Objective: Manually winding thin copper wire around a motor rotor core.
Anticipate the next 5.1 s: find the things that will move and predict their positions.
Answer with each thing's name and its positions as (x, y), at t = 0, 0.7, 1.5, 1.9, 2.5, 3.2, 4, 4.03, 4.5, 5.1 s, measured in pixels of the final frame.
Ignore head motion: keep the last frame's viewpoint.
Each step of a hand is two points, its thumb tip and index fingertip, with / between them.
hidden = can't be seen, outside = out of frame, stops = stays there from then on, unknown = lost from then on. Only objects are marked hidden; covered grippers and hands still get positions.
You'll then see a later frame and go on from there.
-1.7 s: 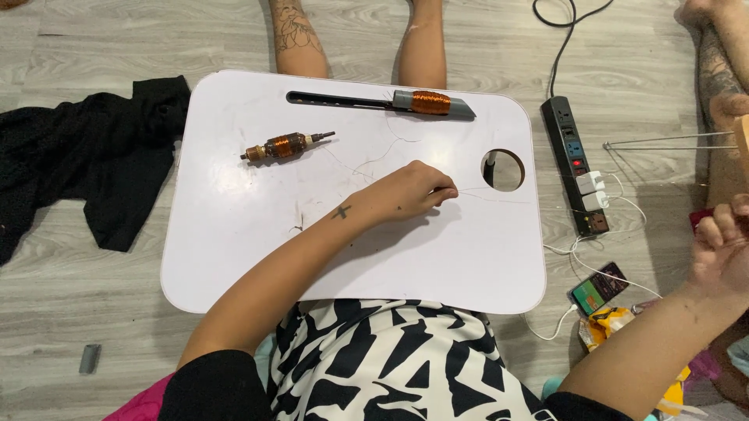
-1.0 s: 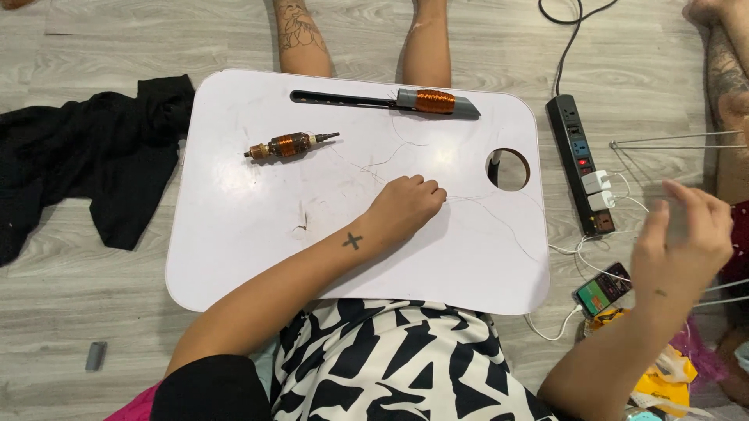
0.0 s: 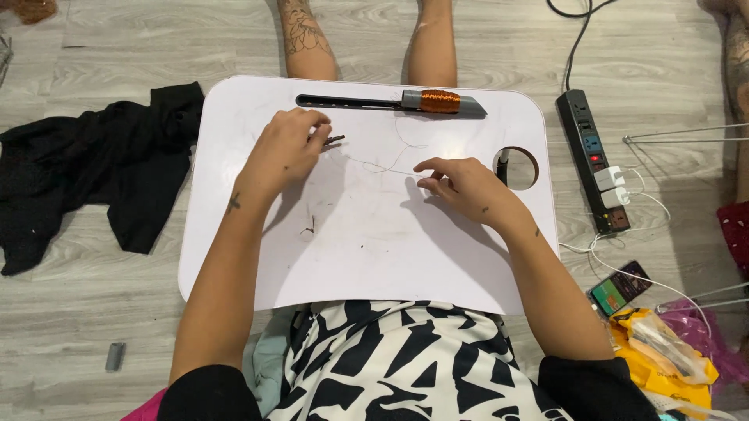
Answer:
motor rotor with copper windings: (311, 144) (298, 142) (270, 114) (266, 99) (319, 102) (373, 130) (404, 172) (405, 172) (413, 172) (393, 152)
thin copper wire strand: (392, 171) (391, 170) (393, 147) (396, 146) (404, 160) (398, 151) hidden hidden hidden hidden
left hand: (326, 129)/(327, 125) (306, 157)/(307, 122) (279, 100)/(288, 93) (275, 84)/(280, 75) (335, 111)/(336, 96) (382, 153)/(384, 116) (389, 170)/(401, 159) (392, 169)/(403, 159) (411, 168)/(417, 153) (379, 157)/(390, 139)
right hand: (427, 181)/(418, 171) (433, 182)/(428, 188) (443, 165)/(439, 169) (441, 168)/(438, 166) (439, 173)/(439, 127) (408, 170)/(403, 165) (426, 149)/(421, 148) (427, 147)/(423, 146) (433, 154)/(417, 147) (422, 162)/(413, 161)

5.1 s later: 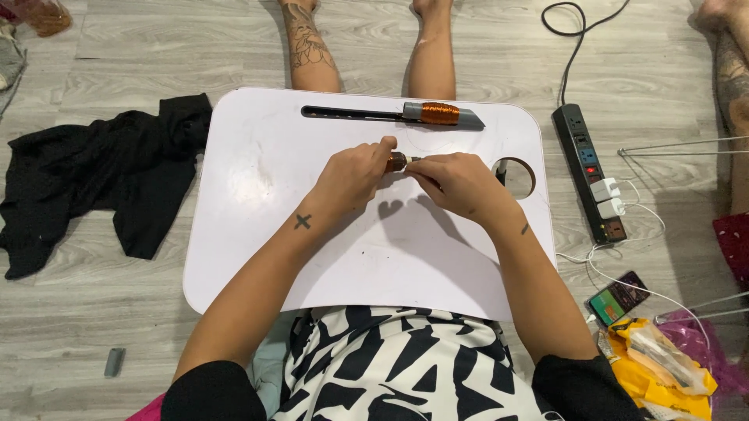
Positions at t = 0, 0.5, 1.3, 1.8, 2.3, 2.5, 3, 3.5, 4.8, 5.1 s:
motor rotor with copper windings: (392, 163) (412, 185) (393, 172) (402, 169) (397, 170) (407, 187) (385, 144) (399, 182) (365, 138) (379, 148)
left hand: (379, 168)/(389, 150) (409, 181)/(414, 171) (381, 170)/(400, 150) (408, 172)/(410, 150) (386, 167)/(403, 149) (402, 178)/(414, 171) (394, 156)/(392, 126) (395, 189)/(404, 163) (383, 150)/(380, 127) (394, 157)/(390, 132)
right hand: (420, 171)/(411, 171) (432, 155)/(420, 154) (426, 152)/(415, 152) (427, 165)/(422, 168) (428, 159)/(418, 162) (431, 154)/(422, 156) (414, 172)/(408, 174) (422, 163)/(416, 163) (448, 125)/(445, 112) (413, 160)/(414, 145)

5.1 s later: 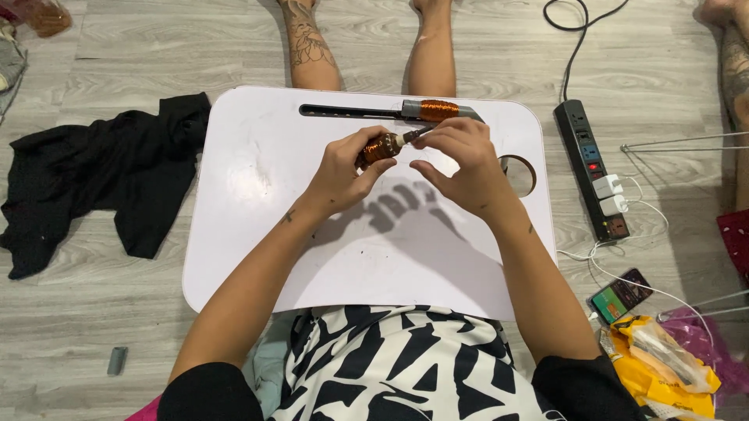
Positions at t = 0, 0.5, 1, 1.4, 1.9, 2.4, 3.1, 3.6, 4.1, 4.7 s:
motor rotor with copper windings: (378, 149) (370, 145) (357, 134) (362, 138) (374, 155) (381, 159) (368, 145) (361, 139) stops
left hand: (393, 157)/(389, 132) (385, 155)/(383, 131) (374, 145)/(374, 123) (377, 149)/(377, 127) (386, 167)/(390, 145) (393, 169)/(396, 152) (379, 154)/(381, 132) (371, 144)/(376, 123) stops
right hand: (413, 160)/(414, 145) (442, 132)/(439, 135) (459, 120)/(455, 119) (452, 124)/(442, 120) (440, 138)/(420, 130) (433, 152)/(414, 145) (435, 180)/(445, 134) (461, 159)/(433, 136) (427, 162)/(421, 152) (419, 161)/(414, 159)

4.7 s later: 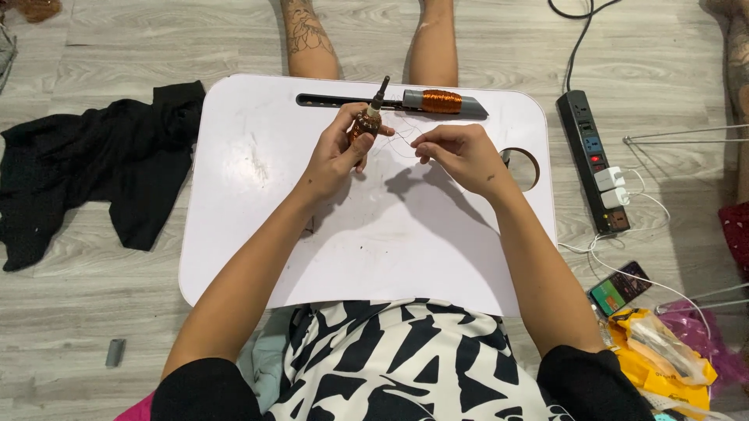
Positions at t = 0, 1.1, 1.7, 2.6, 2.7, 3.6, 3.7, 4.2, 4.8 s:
motor rotor with copper windings: (364, 126) (347, 121) (350, 123) (365, 137) (371, 139) stops
thin copper wire strand: (403, 138) (410, 129) (405, 141) (421, 180) (421, 182) (410, 176) stops
left hand: (371, 132)/(380, 112) (345, 113)/(360, 105) (348, 114)/(362, 112) (373, 134)/(382, 128) (376, 140)/(388, 130) stops
right hand: (423, 149)/(417, 147) (440, 130)/(440, 137) (467, 108)/(455, 111) (447, 130)/(439, 105) (424, 137)/(412, 132) (421, 139)/(419, 139) (423, 139)/(421, 137) (427, 138)/(426, 137) (419, 143)/(415, 141)

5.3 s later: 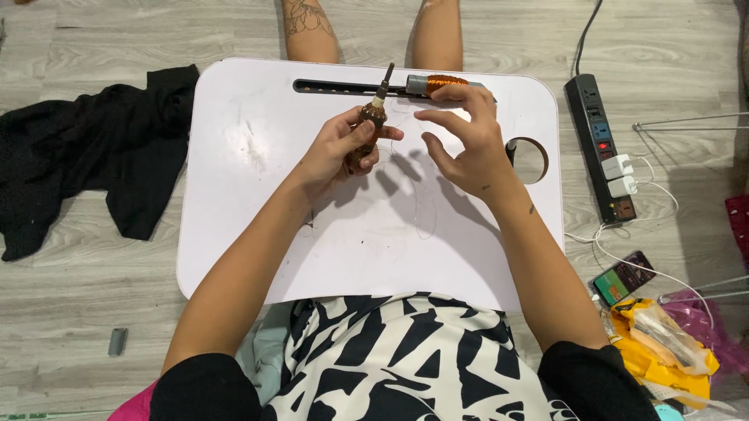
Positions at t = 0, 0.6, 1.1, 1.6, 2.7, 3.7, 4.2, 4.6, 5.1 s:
motor rotor with copper windings: (369, 124) (363, 120) (359, 119) (366, 127) (329, 118) (328, 128) (362, 153) (349, 144) (349, 143)
thin copper wire strand: (404, 158) (403, 149) (401, 143) (410, 151) (373, 147) (377, 153) (384, 166) (393, 157) (400, 161)
left hand: (372, 120)/(383, 120) (367, 116)/(380, 113) (363, 115)/(377, 109) (367, 118)/(380, 114) (338, 123)/(342, 117) (338, 127)/(344, 123) (366, 156)/(377, 150) (355, 146)/(367, 138) (357, 148)/(363, 136)
right hand: (427, 127)/(417, 118) (423, 145)/(412, 151) (423, 147)/(417, 139) (418, 136)/(411, 128) (401, 158)/(390, 152) (405, 169)/(398, 179) (392, 157)/(378, 135) (450, 106)/(437, 107) (437, 124)/(435, 85)

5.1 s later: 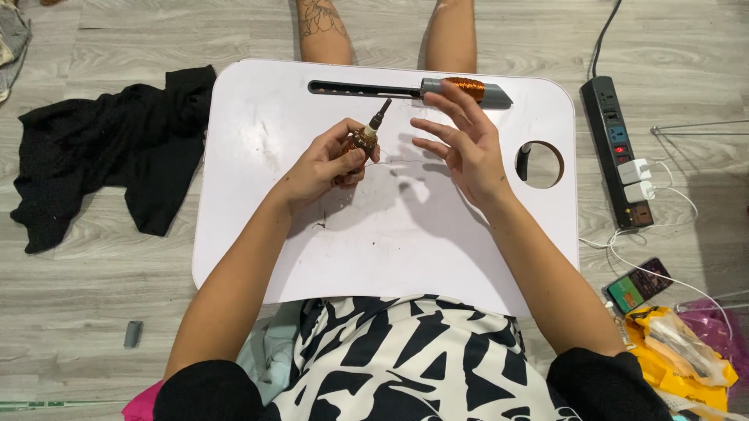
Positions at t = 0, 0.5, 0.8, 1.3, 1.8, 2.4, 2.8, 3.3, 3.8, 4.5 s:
motor rotor with copper windings: (357, 146) (358, 139) (369, 145) (342, 132) (324, 146) (323, 156) (322, 162) hidden hidden hidden
thin copper wire strand: (407, 164) (410, 139) (420, 135) (384, 150) (374, 158) (380, 146) (380, 148) (392, 149) (405, 149) (447, 172)
left hand: (365, 151)/(371, 139) (370, 140)/(368, 127) (387, 149)/(381, 133) (356, 135)/(355, 134) (334, 148)/(317, 157) (338, 150)/(334, 112) (327, 130)/(331, 112) (362, 139)/(368, 133) (364, 137)/(367, 135) (360, 136)/(364, 138)
right hand: (444, 127)/(443, 88) (397, 176)/(392, 180) (389, 156)/(381, 152) (392, 163)/(391, 166) (399, 169)/(400, 170) (402, 169)/(406, 170) (404, 168)/(406, 168) (412, 167)/(414, 163) (439, 169)/(444, 168) (525, 208)/(514, 232)

